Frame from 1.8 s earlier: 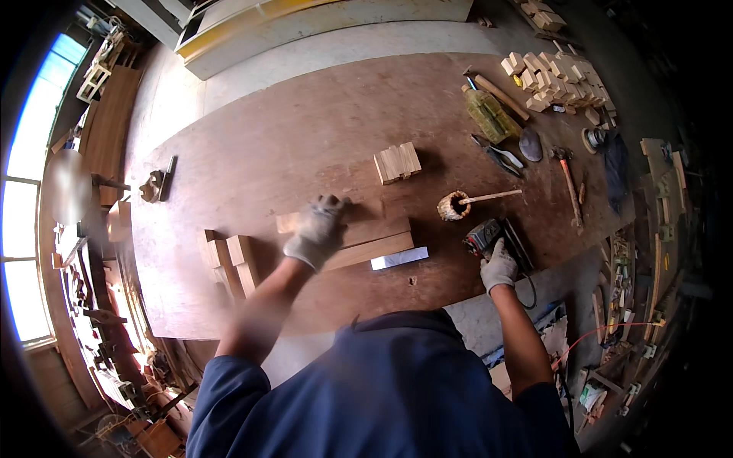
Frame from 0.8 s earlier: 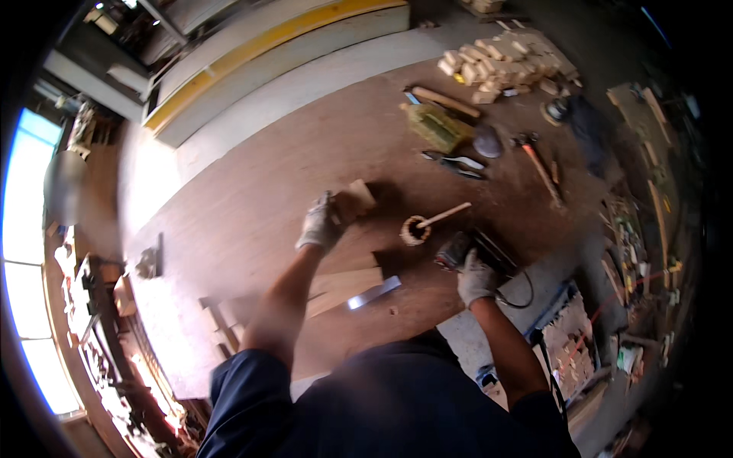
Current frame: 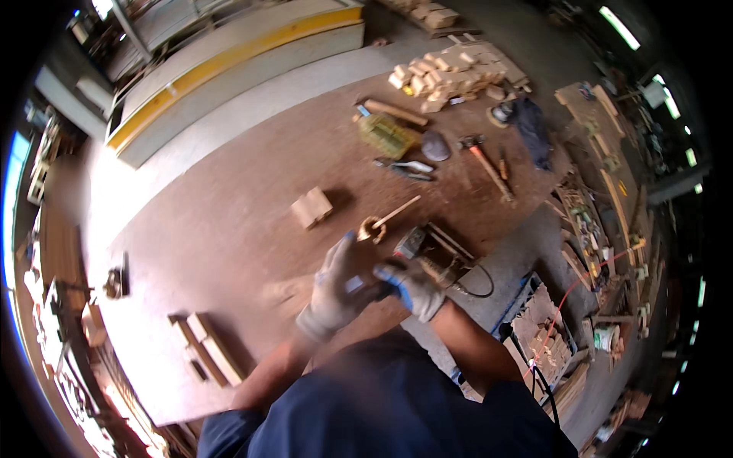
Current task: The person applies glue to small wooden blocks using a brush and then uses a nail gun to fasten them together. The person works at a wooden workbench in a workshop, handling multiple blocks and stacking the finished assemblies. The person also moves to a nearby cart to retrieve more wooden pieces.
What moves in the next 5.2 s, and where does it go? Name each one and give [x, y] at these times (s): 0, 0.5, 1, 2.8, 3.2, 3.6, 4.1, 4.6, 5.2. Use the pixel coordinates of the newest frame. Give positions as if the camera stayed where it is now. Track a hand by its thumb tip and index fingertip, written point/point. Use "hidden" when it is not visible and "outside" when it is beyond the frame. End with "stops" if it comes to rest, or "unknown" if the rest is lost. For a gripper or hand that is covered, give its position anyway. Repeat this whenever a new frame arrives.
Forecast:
small wooden block: [369, 292] [363, 262] [355, 264] [349, 258] [369, 256] [371, 260] [370, 263] [371, 262] [357, 251]
wooden glue brush stick: [397, 211] [397, 211] [396, 211] [377, 227] [379, 221] [382, 222] [381, 232] [396, 228] [418, 230]
left hand: [376, 287]/[353, 237] [345, 257]/[376, 258] [351, 262]/[353, 247] [339, 252]/[347, 247] [375, 259]/[367, 236] [375, 265]/[365, 239] [373, 272]/[367, 240] [374, 271]/[368, 240] [359, 254]/[355, 237]
right hand: [377, 266]/[371, 271] [373, 269]/[366, 278] [392, 220]/[397, 219] [375, 228]/[378, 230] [379, 221]/[382, 225] [392, 227]/[391, 225] [380, 240]/[380, 235] [386, 231]/[384, 229] [422, 225]/[418, 225]

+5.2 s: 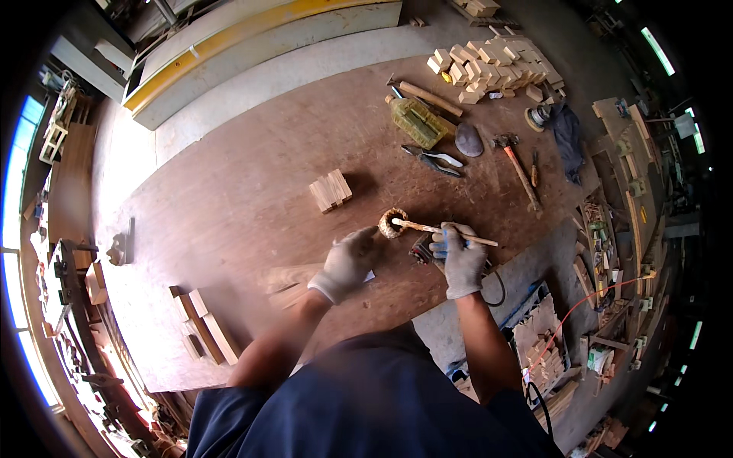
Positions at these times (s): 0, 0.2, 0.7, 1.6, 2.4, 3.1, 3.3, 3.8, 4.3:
small wooden block: [376, 244] [360, 237] [369, 231] [375, 240] [375, 239] [366, 238] stops
wooden glue brush stick: [444, 232] [454, 234] [445, 233] [443, 239] [443, 239] [446, 250] [435, 265] [445, 247] [430, 272]
left hand: [377, 247]/[375, 228] [354, 233]/[360, 227] [364, 236]/[374, 230] [359, 228]/[382, 226] [357, 230]/[380, 230] [354, 233]/[374, 227] [361, 239]/[372, 225] [346, 229]/[367, 224] [347, 228]/[368, 222]
right hand: [448, 227]/[444, 225] [465, 228]/[458, 227] [475, 235]/[463, 232] [463, 239]/[454, 233] [463, 242]/[453, 235] [458, 257]/[452, 249] [446, 274]/[439, 267] [455, 255]/[447, 251] [442, 277]/[433, 272]

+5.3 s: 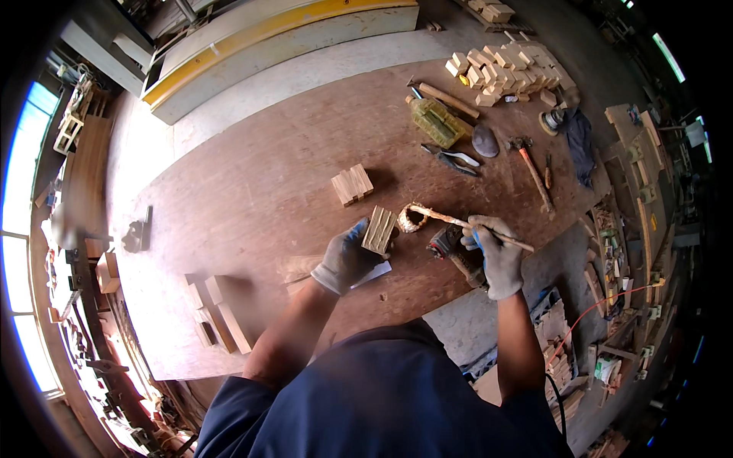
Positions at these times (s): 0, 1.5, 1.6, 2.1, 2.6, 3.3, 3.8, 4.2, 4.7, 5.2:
small wooden block: [379, 230] [366, 250] stops
wooden glue brush stick: [471, 227] [443, 204] stops
pneumatic nail gun: [456, 250] [456, 250] [456, 250] [456, 250] [456, 250] [455, 245] [434, 275] [414, 284] stops
long wooden piece: [299, 267] [299, 267] [299, 267] [299, 267] [309, 256] stops
left hand: [361, 220]/[385, 219] [359, 269]/[371, 246] [358, 269]/[370, 245] [364, 269]/[369, 241] [364, 276]/[374, 249] [362, 274]/[366, 257] stops
right hand: [477, 228]/[472, 221] [415, 295]/[424, 283] [415, 295]/[424, 283] [414, 294]/[423, 282] [417, 293]/[426, 281] [450, 261]/[459, 238] [435, 291]/[434, 279] [412, 297]/[413, 286] stops

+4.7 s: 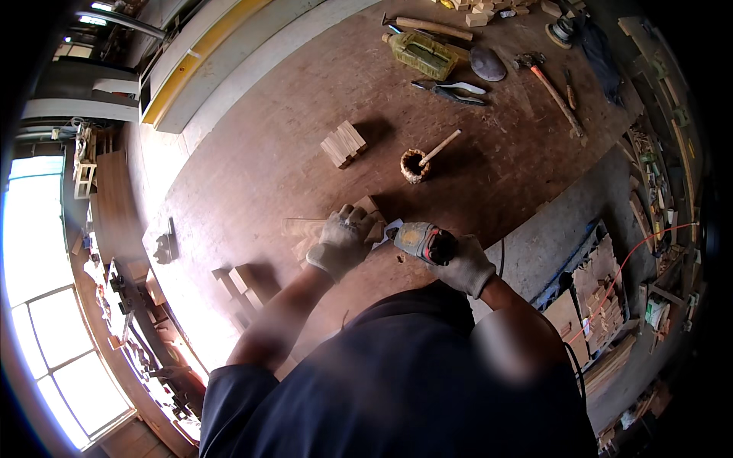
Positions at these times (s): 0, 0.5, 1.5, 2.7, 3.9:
pneumatic nail gun: [426, 243] [425, 243] [426, 243] [413, 200] [338, 182]
left hand: [372, 241]/[377, 218] [375, 240]/[379, 217] [375, 241]/[378, 218] [390, 223]/[392, 209] [410, 228]/[406, 214]
right hand: [427, 259]/[429, 247] [422, 259]/[427, 250] [423, 260]/[427, 245] [415, 219]/[416, 196] [354, 202]/[359, 192]

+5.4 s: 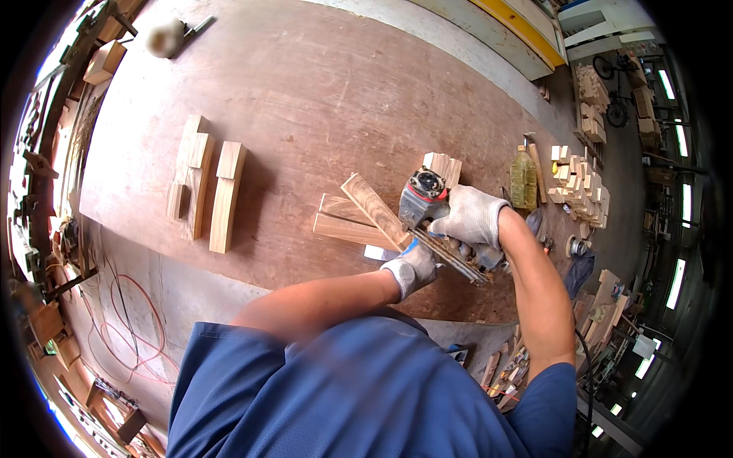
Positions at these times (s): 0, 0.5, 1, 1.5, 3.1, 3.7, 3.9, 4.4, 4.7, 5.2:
small wooden block: hidden hidden hidden hidden hidden [427, 226] [421, 234] [406, 216] [368, 191] [263, 162]
pneumatic nail gun: [431, 213] [426, 213] [428, 213] [492, 290] [467, 283] stops
long wooden piece: [376, 211] [376, 212] [376, 210] [371, 205] [358, 205] [415, 263] [425, 261] [409, 258] [374, 248] [256, 207]
left hand: [441, 237]/[454, 236] [442, 257]/[456, 247] [443, 252]/[448, 246] [409, 248]/[415, 241] [383, 233]/[389, 226] [417, 260]/[419, 228] [412, 270]/[417, 224] [404, 252]/[403, 216] [373, 223]/[368, 202] [274, 184]/[256, 175]
right hand: [438, 231]/[435, 226] [433, 229]/[434, 230] [437, 232]/[438, 229] [477, 306]/[477, 299] [439, 287]/[465, 278] [441, 287]/[466, 278] [442, 287]/[467, 278] [443, 288]/[467, 279] stops

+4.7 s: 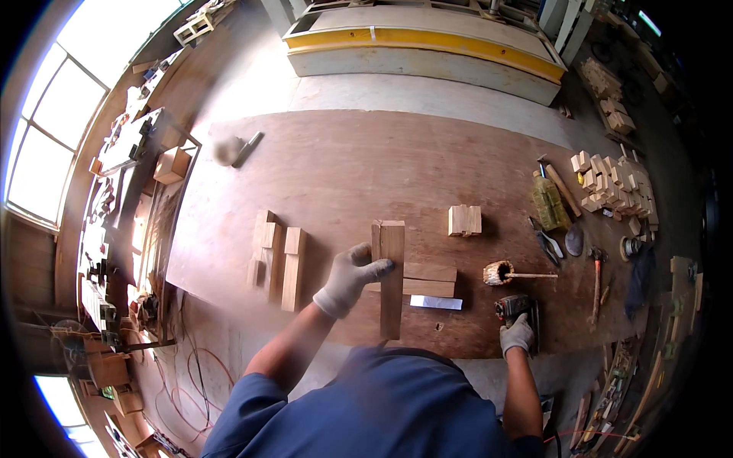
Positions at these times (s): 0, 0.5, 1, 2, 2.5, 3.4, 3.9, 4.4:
small wooden block: [380, 240] [316, 240] stops
long wooden piece: [391, 281] [314, 274] stops
long wooden piece: [421, 273] [421, 273] [421, 273] [410, 268] [419, 268] [430, 281] [430, 286] [437, 274]
long wooden piece: [419, 289] [419, 289] [419, 289] [419, 289] [419, 286] [429, 289] [431, 292] [437, 283]
left hand: [390, 263]/[389, 251] [327, 257]/[313, 252] [332, 276]/[345, 278] [367, 288]/[360, 277] [402, 275]/[404, 259] [409, 297]/[415, 276] [408, 282]/[426, 270] [424, 272]/[444, 252]

